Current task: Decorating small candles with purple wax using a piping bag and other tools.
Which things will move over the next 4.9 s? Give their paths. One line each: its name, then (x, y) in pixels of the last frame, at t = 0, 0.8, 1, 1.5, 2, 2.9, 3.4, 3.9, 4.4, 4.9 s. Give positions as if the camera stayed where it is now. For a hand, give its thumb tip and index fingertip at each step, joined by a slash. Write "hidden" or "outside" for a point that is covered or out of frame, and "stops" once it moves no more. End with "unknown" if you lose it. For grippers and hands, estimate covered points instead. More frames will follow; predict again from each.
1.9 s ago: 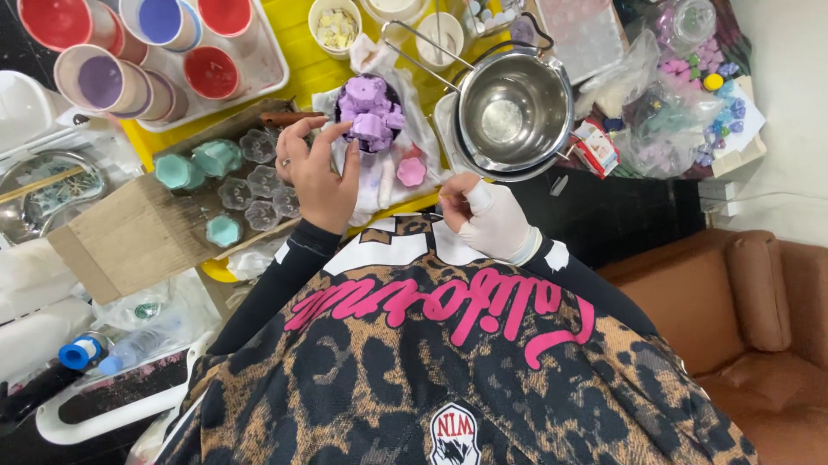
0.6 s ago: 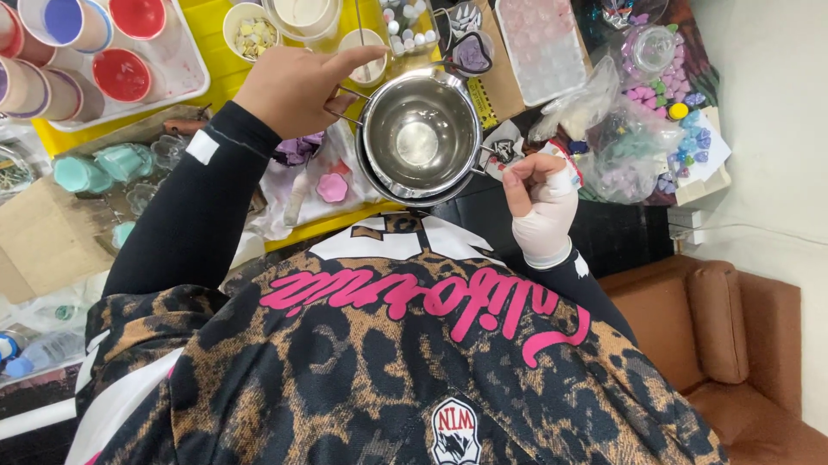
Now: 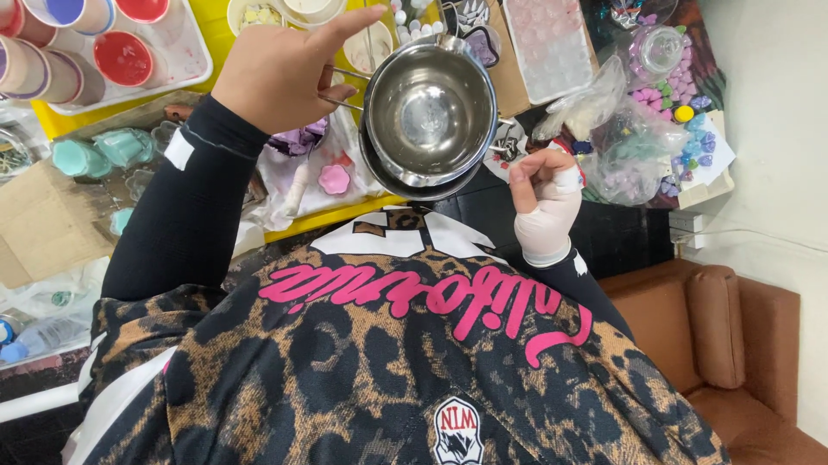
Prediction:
steel pouring bowl with wire handle: (430, 112) (427, 71) (422, 64) (419, 55) (430, 56) (438, 59) (439, 52) (432, 53) (378, 52) (151, 137)
left hand: (344, 91)/(376, 10) (340, 89)/outside (331, 91)/outside (341, 98)/(306, 4) (344, 89)/(325, 24) (326, 81)/(346, 66) (335, 70)/(343, 76) (339, 84)/(329, 37) (330, 129)/(229, 3) (198, 213)/(81, 171)
right hand: (514, 172)/(532, 162) (521, 163)/(540, 151) (520, 163)/(539, 151) (516, 167)/(534, 154) (513, 168)/(532, 157) (522, 169)/(543, 158) (526, 168)/(547, 157) (524, 164)/(545, 151) (526, 159)/(549, 147) (519, 164)/(546, 150)

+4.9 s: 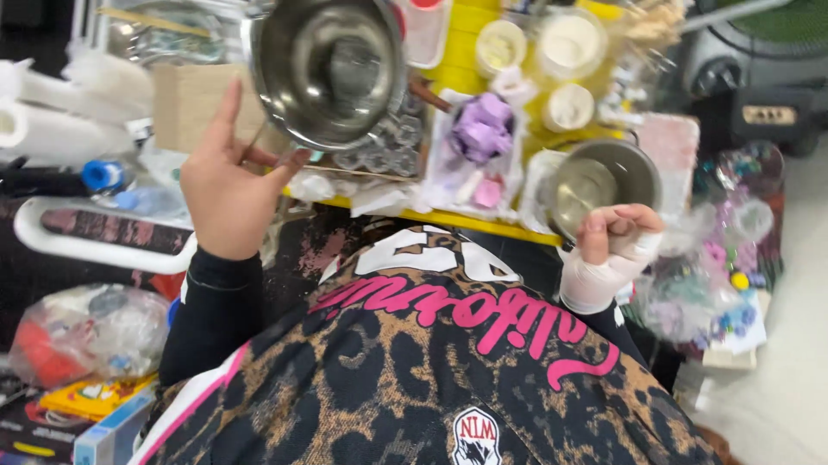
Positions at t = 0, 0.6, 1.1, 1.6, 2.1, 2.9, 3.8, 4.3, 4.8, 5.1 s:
steel pouring bowl with wire handle: (329, 71) (42, 157) (9, 241) (25, 208) (119, 76) (156, 90) (101, 97) stops
brown cardboard box lid: (201, 108) (201, 108) (174, 120) (128, 104) (218, 66) (250, 77) (102, 85) (133, 145) stops
left hand: (306, 153)/(230, 76) (116, 235)/outside (101, 301)/outside (118, 271)/outside (203, 132)/(108, 123) (226, 110)/(172, 97) (33, 214)/(74, 158) (41, 233)/(89, 177) (365, 179)/(356, 118) (365, 149)/(383, 78)
right hand: (596, 217)/(626, 213) (303, 213)/(291, 196) (202, 162)/(159, 151) (201, 167)/(130, 111) (234, 160)/(214, 156) (274, 160)/(250, 161) (162, 173)/(98, 181) (240, 222)/(192, 185) (471, 254)/(469, 241) (522, 270)/(519, 264)

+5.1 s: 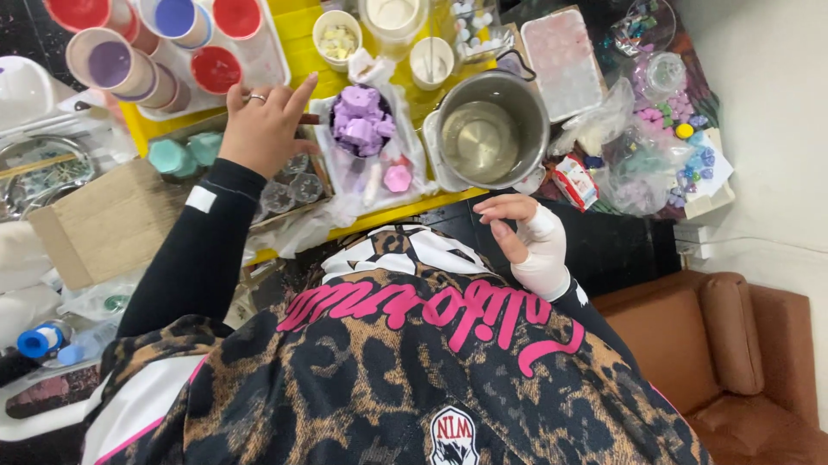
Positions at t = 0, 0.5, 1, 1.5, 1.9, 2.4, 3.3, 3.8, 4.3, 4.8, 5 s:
small wooden-handled pan of purple wax: (362, 120) (355, 128) (367, 129) (366, 131) (424, 134) (455, 144) (444, 144) (427, 147) (424, 147) stops
metal spoon with white wrapped handle: (375, 172) (375, 172) (375, 172) (395, 204) (455, 211) (481, 211) (523, 192) (528, 169) (523, 169) (514, 169) (512, 169)
left hand: (318, 151)/(312, 76) (308, 146)/(325, 76) (324, 148)/(337, 84) (313, 169)/(292, 67) (357, 174)/(336, 47) (389, 172)/(381, 45) (379, 168)/(377, 47) (367, 164)/(376, 45) (363, 165)/(371, 47) (362, 166)/(375, 55) (361, 167)/(379, 60)
right hand: (495, 223)/(489, 218) (438, 242)/(428, 224) (419, 234)/(409, 218) (401, 235)/(387, 204) (420, 238)/(426, 223) (443, 236)/(448, 215) (495, 241)/(517, 221) (552, 193)/(564, 170) (544, 194)/(555, 169) (532, 190)/(541, 166) (531, 188)/(543, 167)

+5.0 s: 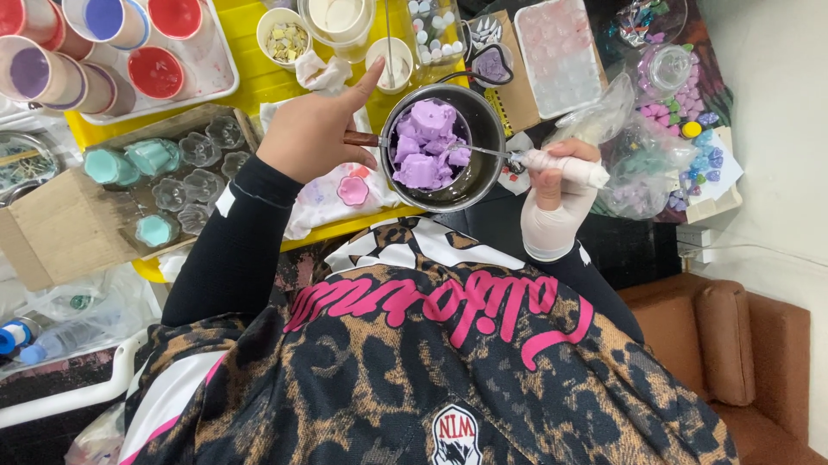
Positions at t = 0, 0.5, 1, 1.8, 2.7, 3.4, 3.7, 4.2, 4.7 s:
small wooden-handled pan of purple wax: (431, 145) (428, 144) (433, 148) (425, 148) (423, 154) (423, 157) (422, 161) (420, 156) (417, 143)
metal spoon with white wrapped handle: (528, 159) (527, 159) (533, 176) (495, 174) (461, 232) (486, 193) (493, 177) (501, 194) (523, 148)
left hand: (372, 167)/(382, 57) (372, 166)/(380, 62) (383, 151)/(370, 60) (373, 139)/(353, 66) (377, 139)/(353, 63) (377, 142)/(354, 67) (375, 145)/(352, 71) (372, 139)/(352, 74) (275, 121)/(238, 81)
right hand: (549, 175)/(560, 152) (545, 177)/(556, 158) (544, 183)/(561, 182) (489, 181)/(511, 192) (461, 240)/(466, 234) (494, 203)/(500, 203) (501, 188)/(493, 180) (517, 204)/(521, 198) (545, 147)/(561, 136)

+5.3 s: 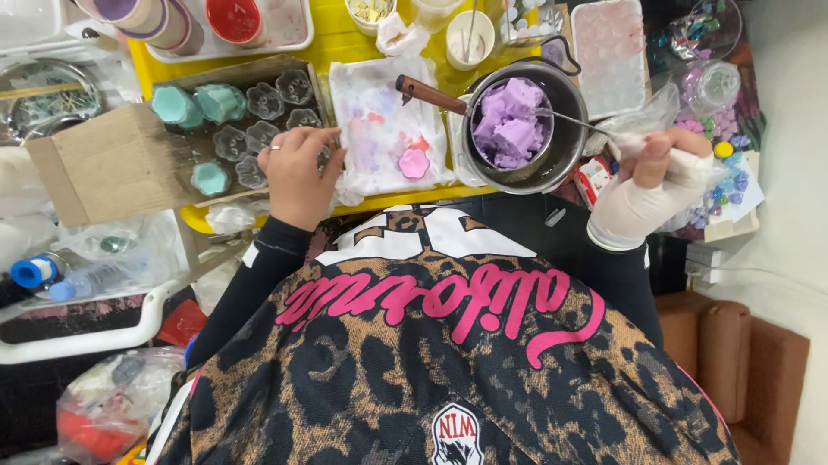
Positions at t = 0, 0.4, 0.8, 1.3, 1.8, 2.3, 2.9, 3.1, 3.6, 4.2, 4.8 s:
small wooden-handled pan of purple wax: (511, 123) (511, 123) (511, 123) (511, 123) (511, 123) (515, 133) (510, 135) (512, 133) (509, 134) (508, 134) (492, 137)
metal spoon with white wrapped handle: (621, 139) (615, 167) (611, 178) (614, 178) (599, 189) (558, 205) (547, 200) (554, 197) (542, 208) (571, 190) (528, 213)
left hand: (343, 155)/(339, 136) (377, 159)/(367, 131) (380, 167)/(361, 125) (360, 157)/(356, 147) (401, 141)/(418, 126) (479, 139)/(491, 131) (472, 149)/(496, 145) (472, 149)/(494, 147) (468, 141)/(492, 136) (485, 186)/(492, 100) (435, 102)/(419, 26)
right hand: (659, 143)/(658, 142) (653, 173)/(646, 172) (649, 189)/(646, 187) (651, 187)/(646, 185) (637, 196)/(640, 194) (569, 215)/(587, 216) (556, 213)/(573, 210) (561, 207)/(578, 203) (552, 217)/(564, 216) (579, 201)/(601, 199) (532, 214)/(553, 219)

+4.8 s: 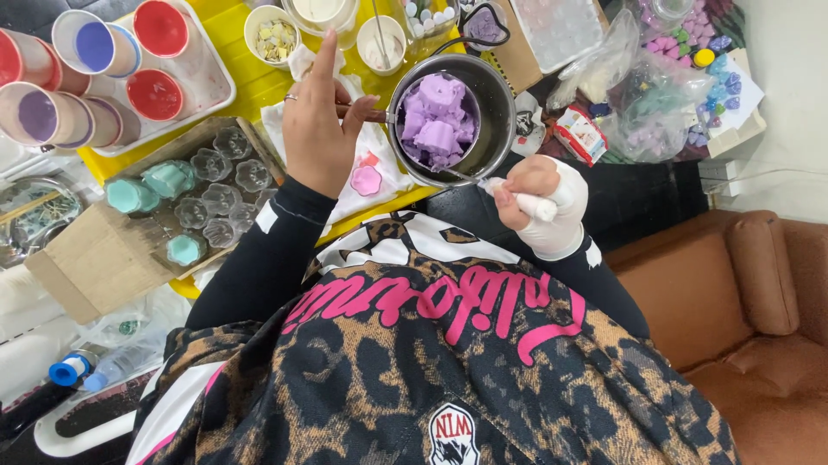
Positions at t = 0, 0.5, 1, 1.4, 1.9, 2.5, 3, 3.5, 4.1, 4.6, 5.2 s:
metal spoon with white wrapped handle: (492, 186) (515, 168) (507, 173) (488, 190) (477, 196) (475, 194) (474, 198) (538, 144) (520, 91) (512, 83) (515, 82)
left hand: (372, 102)/(328, 33) (383, 108)/(326, 34) (430, 178)/(366, 158) (427, 144)/(384, 109) (427, 141)/(373, 117) (433, 156)/(406, 99) (439, 159)/(401, 104) (420, 188)/(294, 108) (189, 228)/(116, 166) (214, 207)/(228, 156) (222, 200)/(244, 151)
right hand: (496, 186)/(516, 185) (527, 170)/(547, 171) (521, 175)/(541, 177) (483, 208)/(498, 205) (471, 218)/(479, 217) (467, 219)/(474, 215) (463, 225)/(473, 222) (534, 147)/(557, 167) (486, 79)/(519, 87) (521, 62)/(542, 54) (513, 75)/(575, 28)

